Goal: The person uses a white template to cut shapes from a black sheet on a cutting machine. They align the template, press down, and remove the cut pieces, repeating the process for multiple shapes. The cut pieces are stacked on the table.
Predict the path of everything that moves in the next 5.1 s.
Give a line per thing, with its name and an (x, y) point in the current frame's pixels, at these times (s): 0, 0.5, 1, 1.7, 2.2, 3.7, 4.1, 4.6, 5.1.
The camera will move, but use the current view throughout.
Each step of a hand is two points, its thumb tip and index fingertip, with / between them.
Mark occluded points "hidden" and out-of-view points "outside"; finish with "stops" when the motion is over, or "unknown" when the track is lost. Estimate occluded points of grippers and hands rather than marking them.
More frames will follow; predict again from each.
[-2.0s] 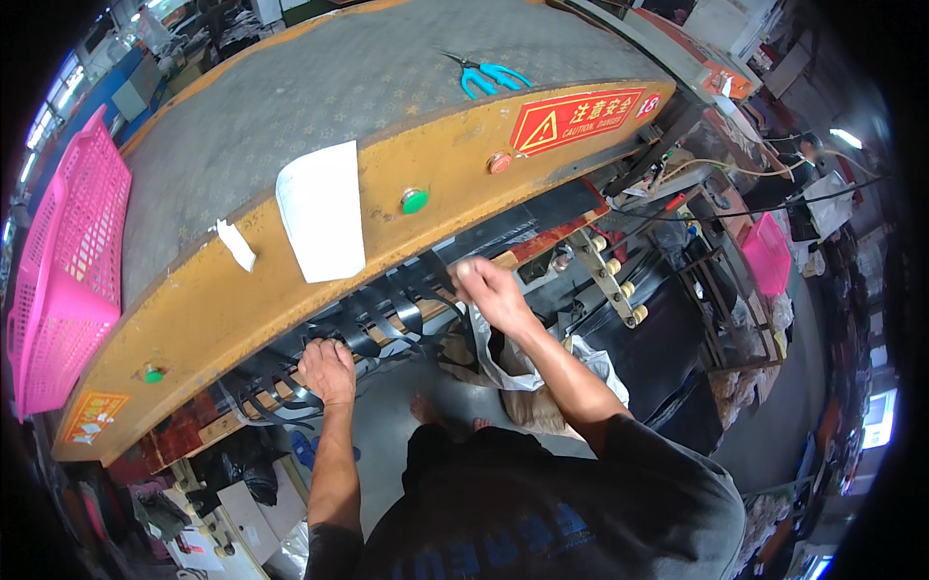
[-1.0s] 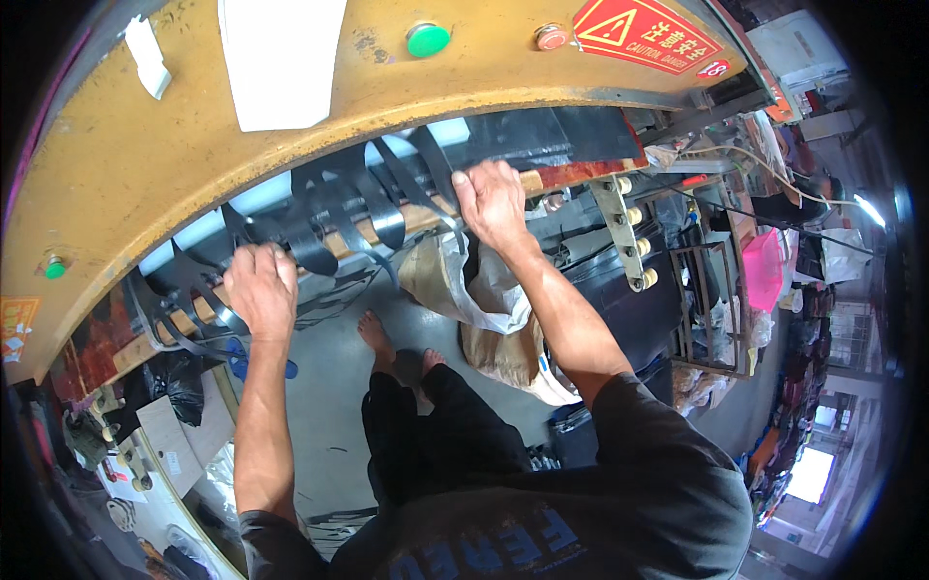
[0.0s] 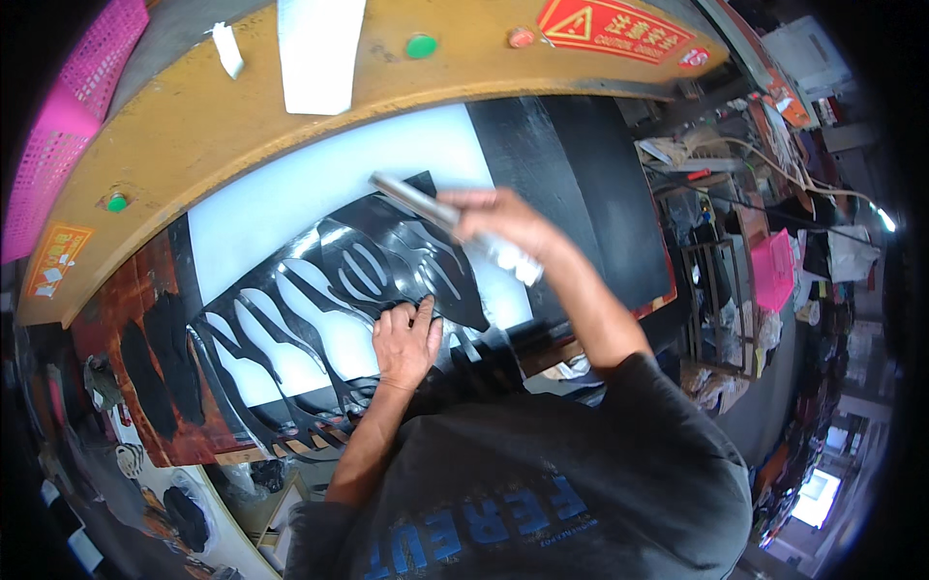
white sole-shaped template: (453, 225) (572, 219) (631, 295) (617, 300) (606, 306) (501, 154) stops
black sheet with cutouts: (341, 312) (354, 302) (305, 251) (305, 256) (302, 252) (296, 257) (290, 244) (291, 247) (292, 251)
black slotted sole piece: (440, 275) (440, 275) (440, 275) (440, 275) (440, 275) (361, 203) (370, 210) (367, 214) (355, 201)
left hand: (438, 324)/(431, 299) (432, 312)/(421, 291) (357, 248)/(351, 231) (358, 246)/(354, 230) (356, 247)/(355, 232) (377, 227)/(380, 224) (379, 242)/(388, 225) (385, 251)/(394, 233) (367, 219)/(376, 222)
right hand: (456, 234)/(441, 197) (607, 211)/(566, 185) (658, 313)/(633, 280) (649, 324)/(613, 292) (637, 332)/(602, 300) (412, 201)/(410, 210) (406, 196)/(408, 215) (409, 202)/(413, 218) (405, 228)/(405, 226)

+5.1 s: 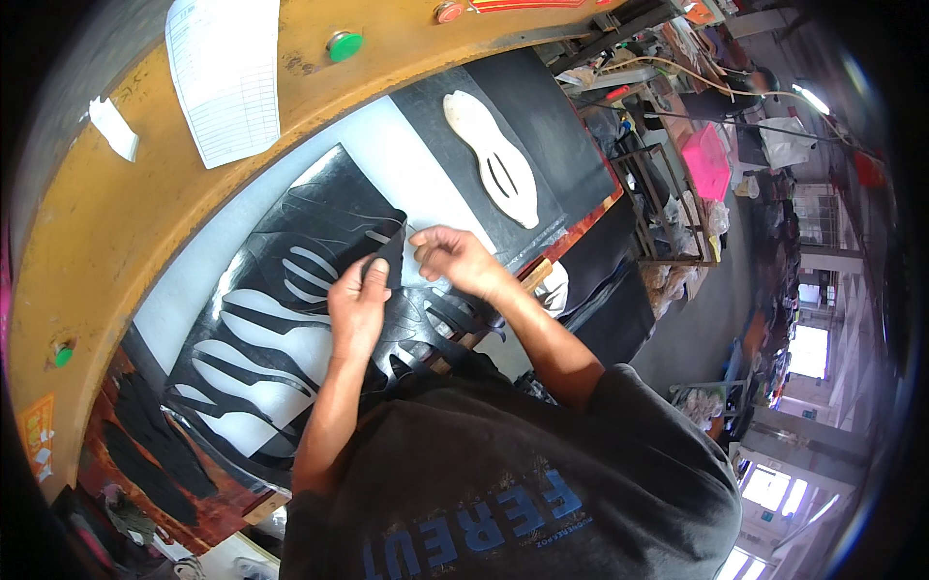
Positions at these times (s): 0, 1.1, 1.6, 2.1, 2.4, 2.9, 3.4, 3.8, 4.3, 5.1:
black sheet with cutouts: (305, 319) (297, 339) (311, 327) (310, 335) (319, 326) (310, 339) (294, 329) (294, 298) (280, 279) (275, 282)
black slotted sole piece: (380, 254) (328, 258) (327, 251) (268, 271) (276, 268) (282, 255) (170, 355) (60, 428) (124, 386) hidden
left hand: (384, 261)/(387, 257) (303, 270)/(320, 261) (306, 254)/(324, 253) (213, 270)/(218, 253) (230, 279)/(235, 256) (235, 250)/(241, 233) (107, 378)/(111, 355) (59, 482)/(49, 462) (174, 451)/(141, 432) (328, 283)/(333, 274)
right hand: (418, 253)/(413, 249) (367, 274)/(363, 268) (363, 263)/(358, 235) (462, 213)/(460, 216) (460, 215)/(466, 204) (368, 304)/(380, 304) (381, 263)/(401, 267) (385, 227)/(405, 233) (371, 226)/(389, 231) (357, 252)/(357, 256)

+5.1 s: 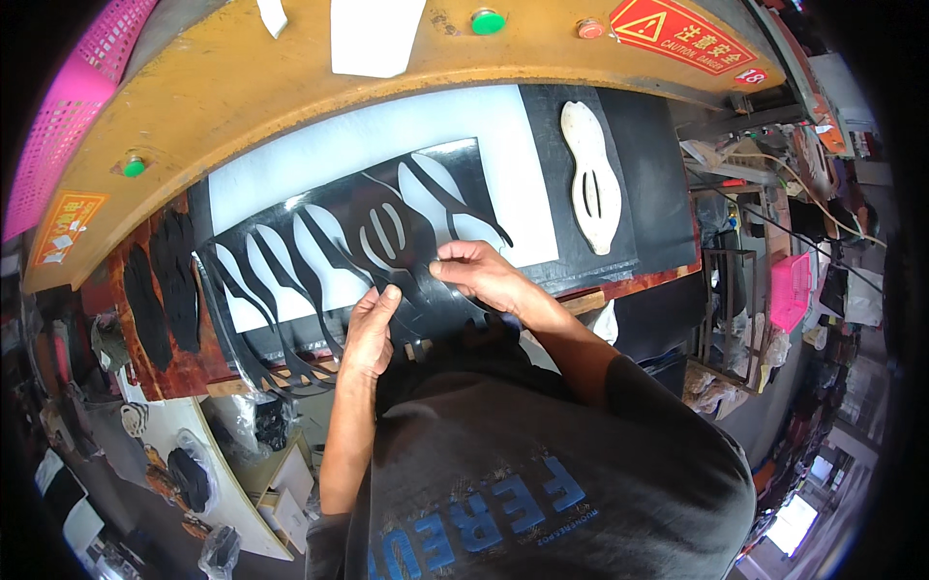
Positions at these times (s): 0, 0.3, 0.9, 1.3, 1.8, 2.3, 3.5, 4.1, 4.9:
black sheet with cutouts: (348, 261) (351, 269) (344, 285) (351, 281) (354, 273) (350, 280) (342, 267) (354, 275) outside
left hand: (394, 284)/(402, 275) (421, 297)/(412, 284) (386, 285)/(393, 284) (404, 320)/(406, 306) (366, 301)/(375, 290) (388, 282)/(390, 269) (405, 305)/(392, 310) (239, 298)/(209, 275) outside/(647, 575)
right hand: (431, 268)/(429, 271) (424, 268)/(427, 275) (466, 214)/(460, 227) (488, 164)/(485, 168) (502, 164)/(499, 170) (393, 268)/(415, 277) (490, 248)/(501, 223) (446, 197)/(455, 189) outside

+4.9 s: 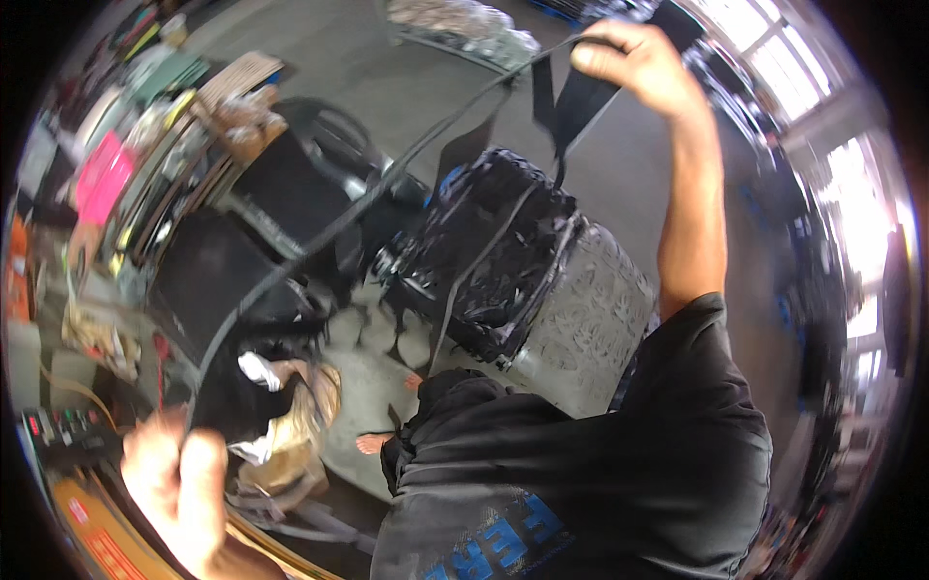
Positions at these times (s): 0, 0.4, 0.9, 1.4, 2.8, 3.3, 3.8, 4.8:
black sheet with cutouts: (370, 217) (558, 124) hidden hidden hidden hidden hidden hidden
left hand: (208, 440)/(201, 435) (391, 181)/(384, 170) (407, 444)/(406, 450) (486, 496)/(484, 493) outside outside outside outside
right hand: (571, 64)/(571, 55) (701, 145)/(701, 130) (502, 368)/(504, 370) (376, 369)/(373, 367) (462, 572)/outside (465, 569)/(446, 579) stops

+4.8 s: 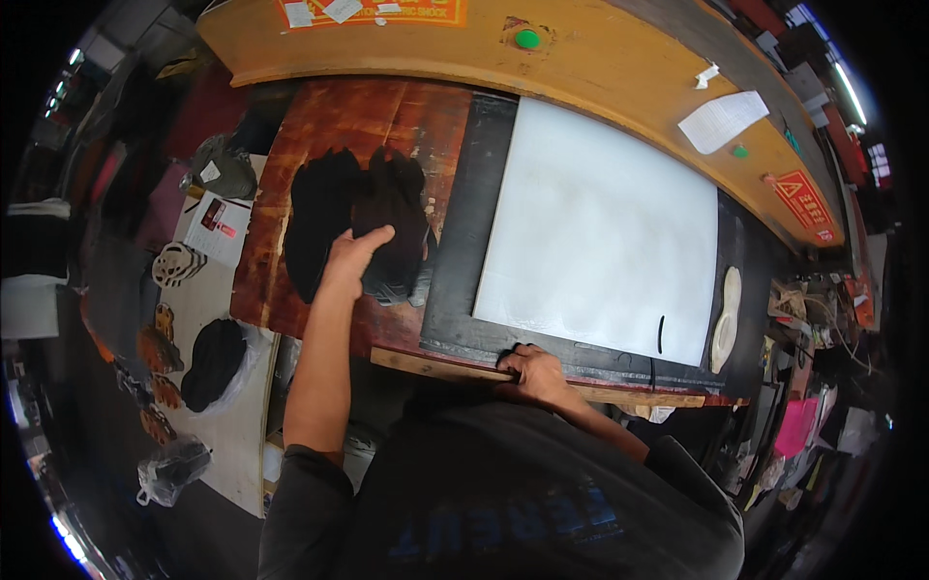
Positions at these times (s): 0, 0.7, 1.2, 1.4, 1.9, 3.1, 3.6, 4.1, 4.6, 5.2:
stack of black sole pieces: (395, 225) (400, 224) (421, 221) (415, 211) (384, 205) (374, 264) (383, 259) (417, 242) (394, 213) (457, 260)
left hand: (388, 231)/(375, 235) (405, 239)/(397, 227) (411, 267)/(391, 235) (392, 251)/(379, 230) (385, 267)/(355, 231) (411, 297)/(406, 269) (423, 297)/(409, 261) (398, 296)/(382, 267) (386, 257)/(373, 240) (529, 419)/(523, 415)
right hand: (498, 389)/(504, 368) (497, 388)/(503, 366) (496, 389)/(502, 365) (496, 388)/(501, 364) (494, 388)/(500, 365) (379, 300)/(377, 248) (379, 276)/(384, 238) (471, 190)/(441, 191) (442, 185)/(462, 167) (533, 420)/(527, 412)

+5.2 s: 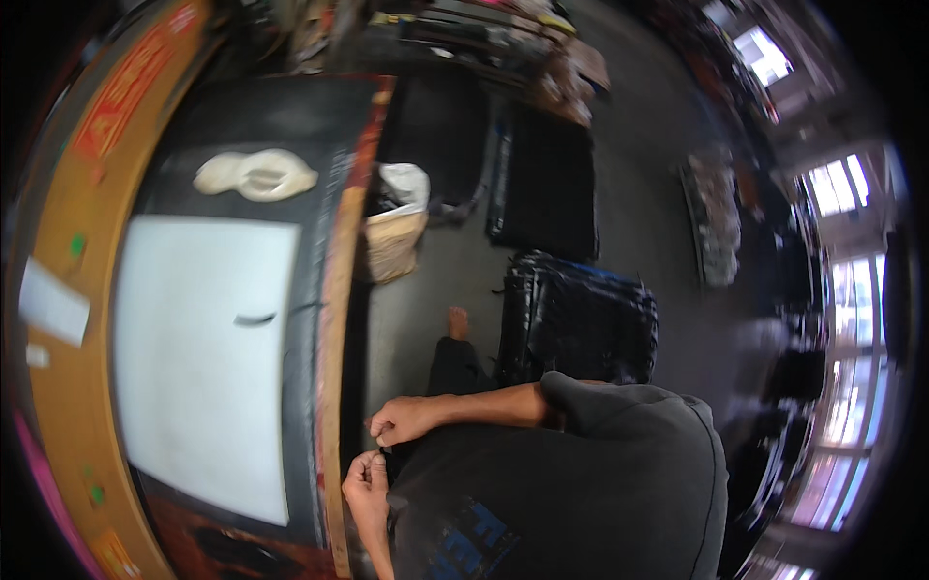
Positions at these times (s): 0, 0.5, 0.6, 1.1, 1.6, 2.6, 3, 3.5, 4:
uncut glossy black sheet: (544, 181) (544, 181) (544, 181) (544, 181) (544, 181) (537, 156) (540, 184) (556, 225) (644, 281)
left hand: (375, 457)/(376, 455) (465, 287)/(455, 291) (482, 245)/(472, 249) (508, 156)/(504, 159) (514, 114)/(511, 102) (529, 156)/(526, 156) (528, 186)/(526, 187) (547, 266)/(544, 268) (712, 342)/(698, 344)
right hand: (382, 441)/(380, 436) (513, 244)/(507, 247) (539, 233)/(534, 236) (556, 195)/(559, 194) (544, 177)/(562, 172) (558, 154)/(555, 161) (569, 184)/(560, 192) (595, 251)/(590, 268) (691, 238)/(703, 239)

